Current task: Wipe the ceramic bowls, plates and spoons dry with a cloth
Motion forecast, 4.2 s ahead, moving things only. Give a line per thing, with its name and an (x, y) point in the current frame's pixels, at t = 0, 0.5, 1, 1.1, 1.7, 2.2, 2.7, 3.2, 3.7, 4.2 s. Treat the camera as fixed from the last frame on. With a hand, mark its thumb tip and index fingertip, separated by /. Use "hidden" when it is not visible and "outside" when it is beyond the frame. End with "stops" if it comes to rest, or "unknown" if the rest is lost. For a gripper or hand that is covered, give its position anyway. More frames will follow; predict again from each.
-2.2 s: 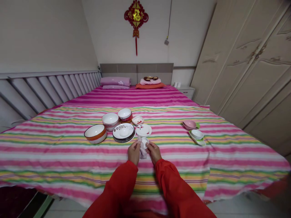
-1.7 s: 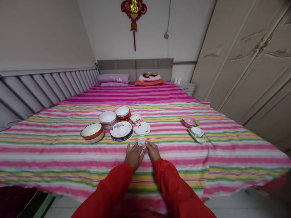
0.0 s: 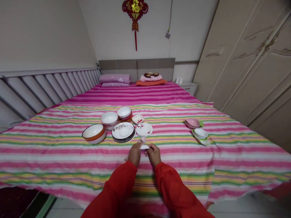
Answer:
left hand: (140, 150)/(144, 143) (141, 148)/(145, 142) (145, 147)/(147, 144) (145, 147)/(148, 145) (145, 147)/(147, 142) (141, 150)/(143, 141) (140, 152)/(143, 142) (143, 149)/(145, 143) (145, 149)/(147, 142) (147, 151)/(147, 142)

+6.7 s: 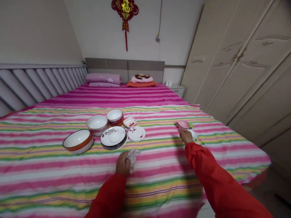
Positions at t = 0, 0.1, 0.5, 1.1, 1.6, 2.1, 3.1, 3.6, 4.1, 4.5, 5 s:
pale pinkish-white wiping cloth: (132, 158) (132, 159) (131, 161) (132, 160) (129, 161) (136, 149) (135, 159) (136, 160) stops
small white ceramic dish: (114, 136) (114, 136) (114, 136) (129, 137) (137, 151) (139, 152) (137, 149) (138, 152) (139, 150) (139, 152) (138, 153)
left hand: (127, 159)/(131, 154) (127, 159)/(131, 155) (127, 160)/(131, 156) (127, 160)/(131, 155) (125, 149)/(127, 148) (137, 150)/(136, 143) (134, 152)/(136, 147) (134, 154)/(138, 145) unknown
right hand: (178, 128)/(179, 135) (161, 129)/(164, 135) (120, 134)/(122, 136) (130, 134)/(131, 137) (140, 148)/(141, 150) (140, 148)/(142, 151) (139, 150)/(141, 151) (139, 152)/(140, 153) (140, 151)/(140, 152) (140, 152)/(140, 153) (140, 152)/(140, 150)

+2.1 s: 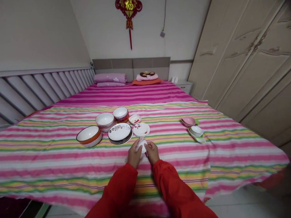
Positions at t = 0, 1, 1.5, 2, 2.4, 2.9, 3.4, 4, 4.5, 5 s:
pale pinkish-white wiping cloth: (140, 144) (140, 153) (141, 154) (141, 155) (142, 156) (141, 156) (142, 154) (140, 153) (146, 154) (140, 155)

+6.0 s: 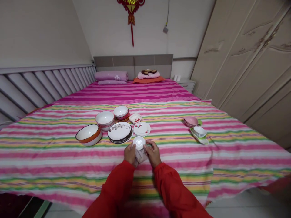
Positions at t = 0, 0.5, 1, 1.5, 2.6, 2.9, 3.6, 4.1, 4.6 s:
pale pinkish-white wiping cloth: (140, 156) (137, 154) (139, 146) (140, 146) (142, 146) (140, 148) (141, 149) (142, 152) (139, 153)
small white ceramic dish: (139, 143) (145, 143) (145, 144) (145, 145) (145, 145) (144, 146) (143, 145) (146, 146) (142, 146)
left hand: (137, 142)/(138, 142) (131, 140)/(133, 145) (151, 153)/(150, 144) (151, 157)/(149, 143) (147, 155)/(147, 142) (144, 156)/(143, 145) (144, 161)/(146, 149) (144, 147)/(146, 140) (140, 147)/(138, 145)
right hand: (144, 146)/(146, 142) (148, 142)/(146, 143) (148, 142)/(145, 143) (148, 143)/(145, 144) (147, 143)/(144, 144) (147, 143)/(143, 142) (147, 143)/(145, 140) (147, 143)/(145, 142) (144, 145)/(146, 147)

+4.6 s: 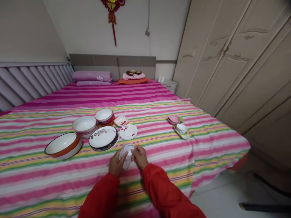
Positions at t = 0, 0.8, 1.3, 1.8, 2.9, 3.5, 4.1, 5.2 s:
small white ceramic dish: (129, 151) (173, 124) (182, 126) stops
white plate with red flowers: (128, 131) (128, 131) (128, 131) (128, 131) (128, 133) (134, 144) (134, 148) (134, 148)
left hand: (126, 152)/(125, 149) (122, 153)/(122, 154) (122, 153)/(122, 153) (122, 153)/(122, 153) (122, 154)/(123, 153) (122, 153)/(122, 154) (138, 151)/(139, 144) (142, 159)/(143, 148)
right hand: (131, 149)/(133, 151) (175, 127)/(177, 128) (185, 129)/(186, 129) (170, 124)/(172, 127) (133, 134)/(137, 134) (140, 146)/(141, 141) (141, 146)/(140, 144) (143, 145)/(140, 145)

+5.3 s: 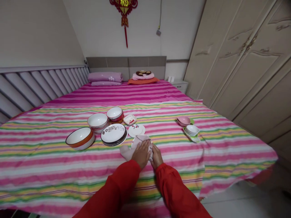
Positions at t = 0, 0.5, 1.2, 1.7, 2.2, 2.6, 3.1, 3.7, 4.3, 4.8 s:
pale pinkish-white wiping cloth: (137, 148) (133, 155) (131, 150) (136, 148) (131, 157) (135, 150) (132, 158) (131, 152) stops
white plate with red flowers: (141, 146) (141, 147) (141, 147) (141, 146) (141, 148) (141, 148) (141, 149) (142, 150) (143, 152) (138, 153)
left hand: (149, 151)/(150, 142) (143, 160)/(144, 151) (137, 153)/(137, 144) (147, 148)/(147, 139) (140, 162)/(142, 152) (145, 149)/(145, 140) (143, 165)/(144, 154) (138, 151)/(137, 142) (139, 159)/(143, 152) (132, 143)/(132, 140)
right hand: (151, 143)/(148, 142) (149, 144)/(146, 145) (149, 145)/(146, 146) (149, 145)/(147, 144) (148, 145)/(146, 146) (149, 145)/(146, 145) (148, 145)/(146, 146) (148, 146)/(145, 145) (151, 143)/(146, 141) (146, 149)/(146, 151)

